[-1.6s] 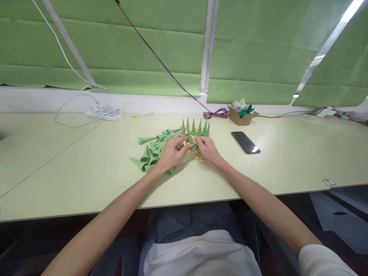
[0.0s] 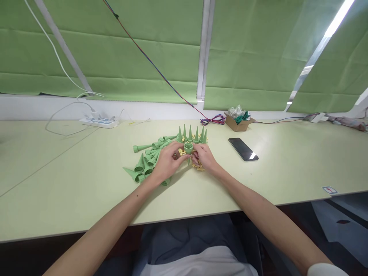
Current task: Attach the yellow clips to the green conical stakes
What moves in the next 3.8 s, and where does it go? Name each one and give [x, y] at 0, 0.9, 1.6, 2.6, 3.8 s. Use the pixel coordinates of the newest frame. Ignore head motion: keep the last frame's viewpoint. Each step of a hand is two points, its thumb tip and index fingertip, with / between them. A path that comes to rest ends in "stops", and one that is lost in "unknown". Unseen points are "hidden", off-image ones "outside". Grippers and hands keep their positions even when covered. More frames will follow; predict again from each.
left hand: [190, 154]/[186, 150] [186, 144]/[187, 154] [189, 151]/[183, 158] [190, 152]/[184, 159] [185, 145]/[184, 156]
right hand: [190, 142]/[199, 155] [188, 144]/[191, 155] [188, 145]/[197, 158] [189, 145]/[196, 157] [181, 155]/[191, 160]

